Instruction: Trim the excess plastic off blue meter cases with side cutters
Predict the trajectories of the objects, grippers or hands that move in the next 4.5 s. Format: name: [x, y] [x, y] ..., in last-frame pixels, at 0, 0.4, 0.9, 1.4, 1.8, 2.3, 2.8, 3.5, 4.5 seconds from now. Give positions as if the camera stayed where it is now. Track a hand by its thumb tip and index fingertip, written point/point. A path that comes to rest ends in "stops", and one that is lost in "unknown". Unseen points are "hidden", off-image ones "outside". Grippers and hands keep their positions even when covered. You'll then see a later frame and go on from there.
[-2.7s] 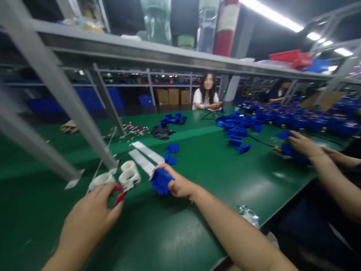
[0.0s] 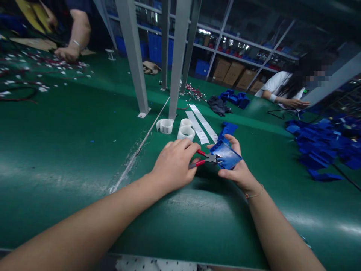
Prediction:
red-handled side cutters: [205, 158] [197, 150] [197, 153] [198, 154] [198, 152] [200, 154] [201, 155] stops
blue plastic meter case: [226, 154] [219, 164] [222, 163] [223, 163] [223, 163] [218, 157] stops
left hand: [197, 162]/[199, 151] [185, 150]/[189, 141] [185, 154]/[187, 148] [185, 155]/[186, 150] [187, 154]/[186, 149] [198, 159]/[194, 159] [201, 160]/[194, 165] [202, 161]/[193, 166] [206, 158]/[195, 169]
right hand: [218, 172]/[225, 139] [236, 141]/[206, 153] [233, 140]/[208, 153] [233, 140]/[209, 154] [233, 142]/[210, 151] [206, 172]/[216, 144] [204, 174]/[217, 145] [204, 173]/[217, 144] [204, 171]/[218, 144]

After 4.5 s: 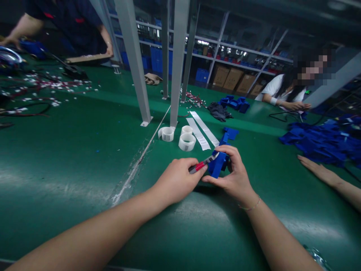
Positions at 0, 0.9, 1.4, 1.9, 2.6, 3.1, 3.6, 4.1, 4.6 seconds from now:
red-handled side cutters: [204, 163] [207, 170] [208, 170] [202, 158] [200, 158] [209, 167] [209, 173] stops
blue plastic meter case: [224, 140] [224, 140] [242, 156] [239, 164] [251, 171] [221, 169] [215, 174] stops
left hand: [206, 165]/[196, 176] [207, 174]/[203, 170] [207, 174]/[204, 169] [207, 165]/[200, 163] [207, 161]/[201, 162] [195, 171]/[198, 154] [195, 174]/[197, 167] stops
right hand: [205, 178]/[218, 151] [241, 149]/[250, 138] [229, 166]/[242, 145] [252, 149]/[224, 150] [299, 157]/[230, 153] [236, 150]/[205, 155] [223, 154]/[200, 162] [222, 153]/[201, 164] [221, 154]/[200, 165]

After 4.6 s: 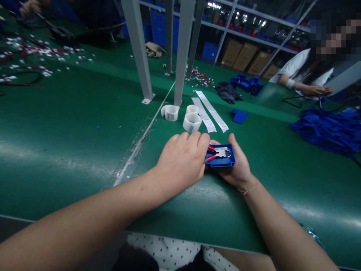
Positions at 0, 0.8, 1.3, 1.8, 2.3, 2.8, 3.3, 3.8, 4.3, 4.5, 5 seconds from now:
red-handled side cutters: [216, 154] [215, 157] [210, 144] [207, 148] [208, 151] [207, 152] [210, 143] [206, 136] [206, 141] stops
blue plastic meter case: [221, 156] [220, 157] [224, 147] [233, 142] [229, 145] [226, 146] [237, 143] [242, 143] [237, 150] [239, 150] [240, 151]
left hand: [201, 156]/[203, 146] [201, 155]/[202, 150] [197, 144]/[198, 138] [196, 150]/[198, 141] [196, 153]/[195, 147] [193, 152]/[194, 149] [208, 148]/[199, 152] [195, 142]/[199, 127] [194, 142]/[196, 136] [194, 143]/[195, 137] [196, 144]/[194, 139]
right hand: [231, 134]/[207, 145] [230, 135]/[209, 148] [238, 152]/[216, 135] [219, 154]/[234, 135] [221, 152]/[228, 140] [219, 153]/[226, 143] [220, 151]/[245, 132] [267, 128]/[231, 127] [253, 129]/[221, 142] [253, 129]/[222, 142] [255, 129]/[224, 143]

